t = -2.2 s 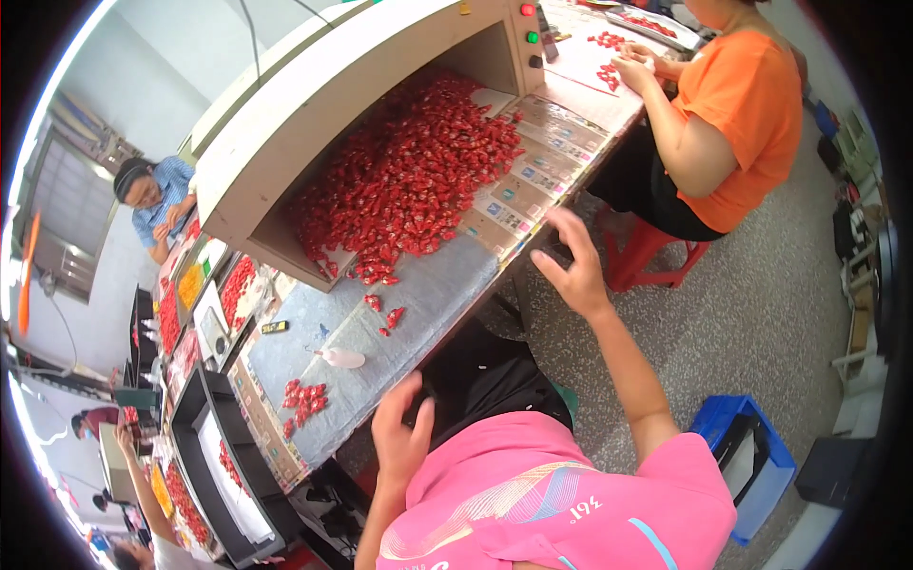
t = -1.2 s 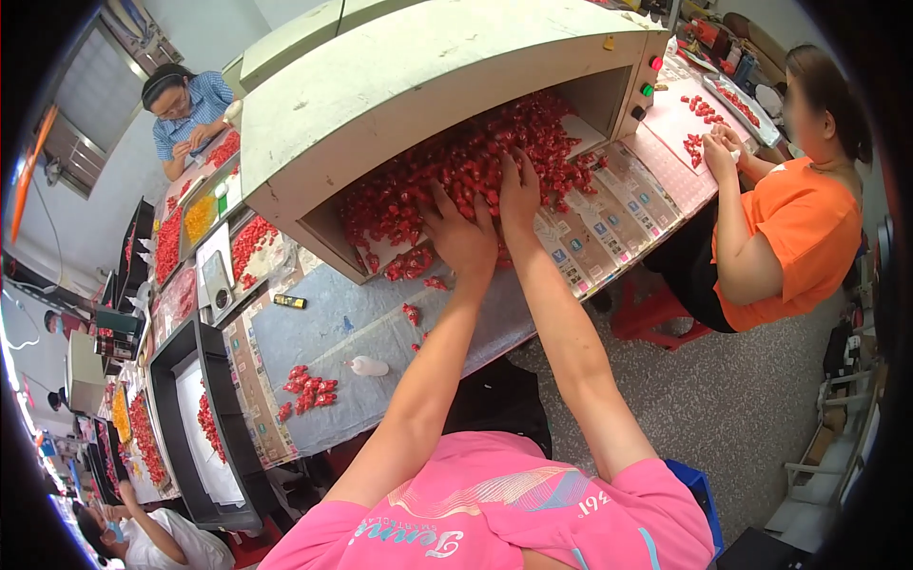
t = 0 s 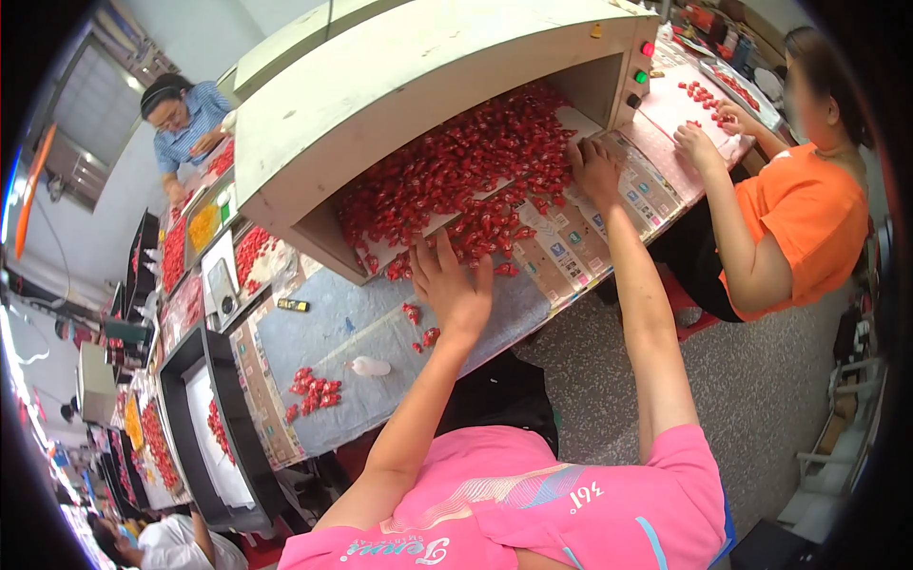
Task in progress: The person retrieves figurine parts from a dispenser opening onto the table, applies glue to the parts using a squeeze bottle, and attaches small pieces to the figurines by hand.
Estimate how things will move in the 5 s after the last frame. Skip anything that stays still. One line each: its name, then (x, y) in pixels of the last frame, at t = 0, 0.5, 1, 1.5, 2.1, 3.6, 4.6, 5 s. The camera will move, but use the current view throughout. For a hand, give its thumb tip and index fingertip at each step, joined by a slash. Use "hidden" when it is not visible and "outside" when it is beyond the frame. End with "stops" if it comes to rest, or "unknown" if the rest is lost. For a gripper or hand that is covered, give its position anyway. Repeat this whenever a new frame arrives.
large heap of red figurines: (459, 171) (457, 167) (455, 173) (475, 174) (452, 166) (459, 159) (446, 164) (433, 178)
left hand: (481, 258)/(435, 230) (482, 229)/(445, 217) (460, 185)/(447, 169) (428, 117)/(418, 112) (479, 311)/(421, 272) (469, 218)/(453, 199) (445, 252)/(433, 231) (482, 248)/(455, 229)
right hand: (570, 148)/(582, 139) (507, 175)/(518, 176) (483, 162)/(473, 164) (465, 93)/(464, 85) (520, 181)/(541, 164) (529, 140)/(536, 124) (461, 243)/(457, 225) (438, 127)/(440, 105)

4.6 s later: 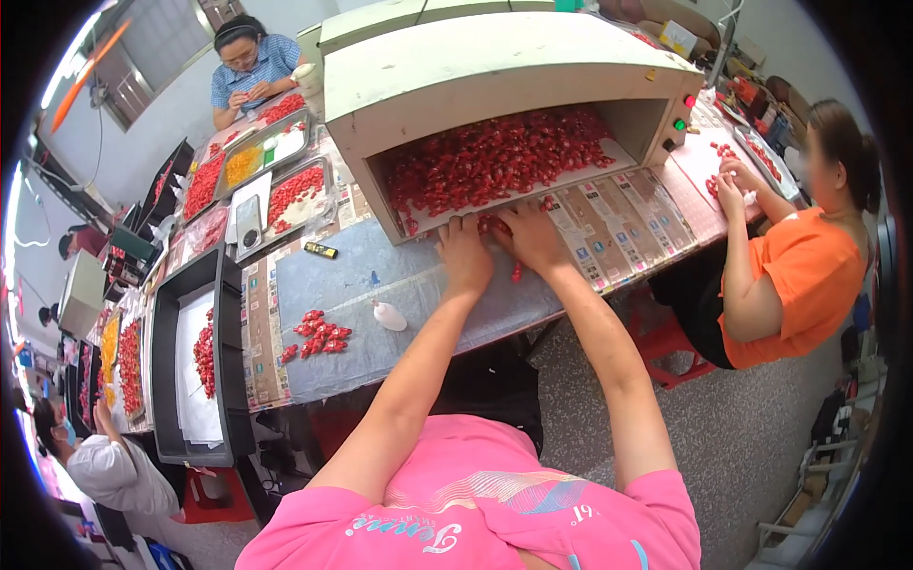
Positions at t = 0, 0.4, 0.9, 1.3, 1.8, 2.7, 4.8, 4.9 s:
left hand: (479, 238)/(473, 216) (515, 239)/(495, 217) (529, 272)/(507, 218) (522, 236)/(523, 216) (519, 198)/(521, 188) (561, 316)/(564, 295) (449, 402)/(451, 390) (444, 404)/(443, 390)
right hand: (495, 232)/(495, 216) (499, 128)/(504, 110) (548, 221)/(561, 194) (531, 231)/(529, 207) (532, 199)/(531, 187) (495, 229)/(506, 184) (546, 218)/(540, 203) (538, 213)/(536, 206)

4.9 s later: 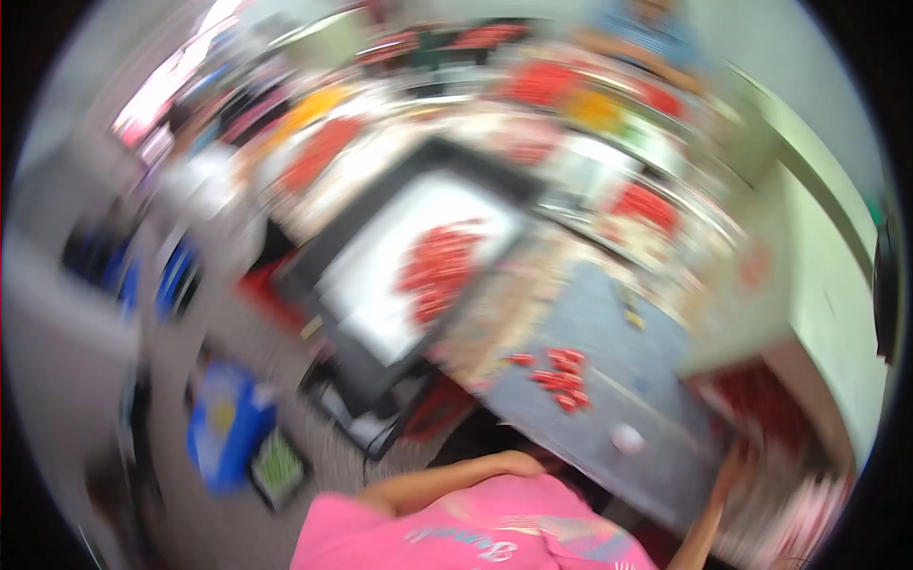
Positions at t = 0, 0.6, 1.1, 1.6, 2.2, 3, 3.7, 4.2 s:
large heap of red figurines: (756, 406) (753, 373) (767, 392) (769, 387) (770, 388) (765, 394) (764, 385) (761, 375)
left hand: (553, 473)/(560, 458) (528, 456)/(533, 455) (531, 469)/(537, 467) (529, 462)/(535, 462) (533, 459)/(537, 458) (528, 457)/(533, 457) stops
right hand: (739, 438)/(744, 431) (790, 342)/(798, 337) (716, 330)/(719, 315) (732, 302)/(730, 282) (739, 312)/(735, 289) (727, 342)/(720, 322) (737, 294)/(744, 277) (737, 263)/(747, 249)

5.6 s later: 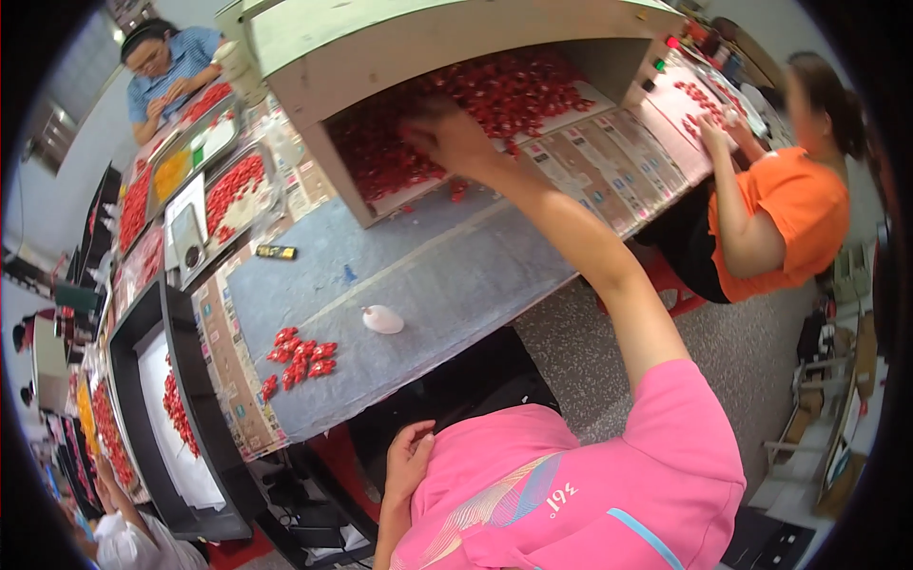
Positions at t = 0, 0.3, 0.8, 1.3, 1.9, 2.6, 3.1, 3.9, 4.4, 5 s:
white squeeze glue bottle: (382, 319) (382, 319) (382, 319) (382, 319) (382, 319) (390, 318) (486, 246) (499, 251) stops
large heap of red figurines: (478, 107) (467, 107) (455, 114) (455, 114) (449, 117) (453, 122) (453, 122) (473, 105) (482, 102) (472, 108)
left hand: (432, 437)/(433, 424) (427, 482)/(433, 461) (398, 470)/(405, 449) (398, 477)/(403, 457) (405, 443)/(412, 426) (332, 373)/(312, 348) (339, 322)/(330, 301) (441, 144)/(417, 130) (438, 135)/(427, 126) (418, 73)/(404, 73)
right hand: (411, 140)/(402, 124) (431, 141)/(424, 127) (464, 201)/(460, 178) (470, 196)/(464, 182) (446, 132)/(437, 113) (393, 336)/(380, 306) (473, 263)/(476, 232) (484, 267)/(486, 243) stops

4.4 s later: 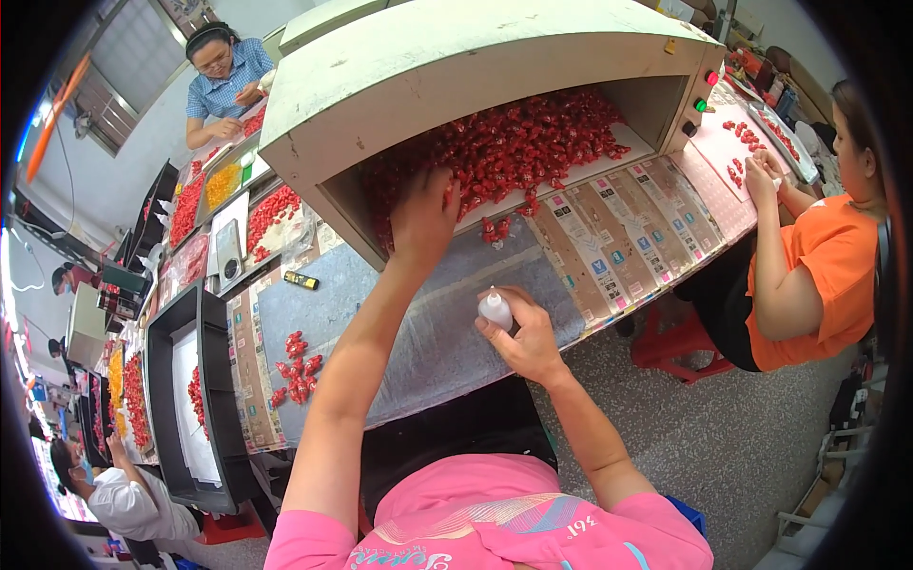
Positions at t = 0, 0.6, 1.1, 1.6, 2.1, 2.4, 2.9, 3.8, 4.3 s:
white squeeze glue bottle: (495, 311) (490, 310) (494, 308) (492, 312) (492, 314) (509, 305) (501, 295) (465, 333) (450, 355)
handful of red figurines: hidden hidden hidden hidden hidden (419, 165) (391, 316) (381, 341) (373, 345)
left hand: (454, 184)/(444, 174) (441, 116)/(429, 114) (427, 104)/(409, 97) (402, 127)/(385, 121) (397, 124)/(376, 116) (436, 153)/(427, 153) (391, 313)/(389, 308) (414, 345)/(418, 326) (367, 363)/(375, 347)
right hand: (481, 323)/(489, 296) (483, 322)/(489, 294) (480, 323)/(488, 299) (478, 326)/(483, 300) (476, 329)/(480, 300) (491, 317)/(499, 296) (486, 300)/(497, 283) (466, 346)/(470, 312) (452, 373)/(474, 330)

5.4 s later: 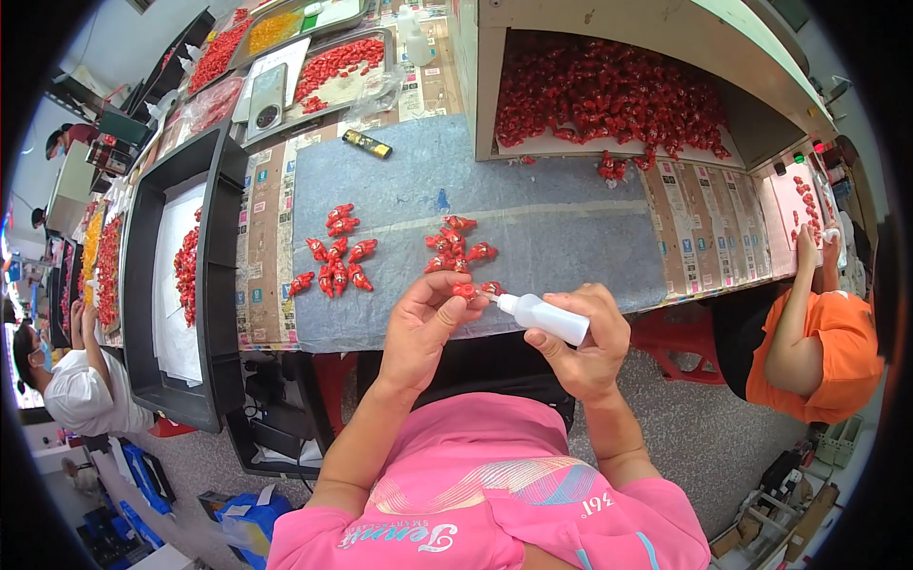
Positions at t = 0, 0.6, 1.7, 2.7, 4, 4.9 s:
white squeeze glue bottle: (548, 318) (551, 320) (553, 333) (557, 267) (528, 230) (528, 230)
red figurine: (465, 291) (466, 291) (468, 294) (459, 289) hidden (488, 334)
right hand: (523, 335)/(550, 298) (527, 337)/(552, 302) (530, 347)/(555, 313) (539, 275)/(561, 254) (540, 142)/(541, 132) (513, 325)/(509, 319)

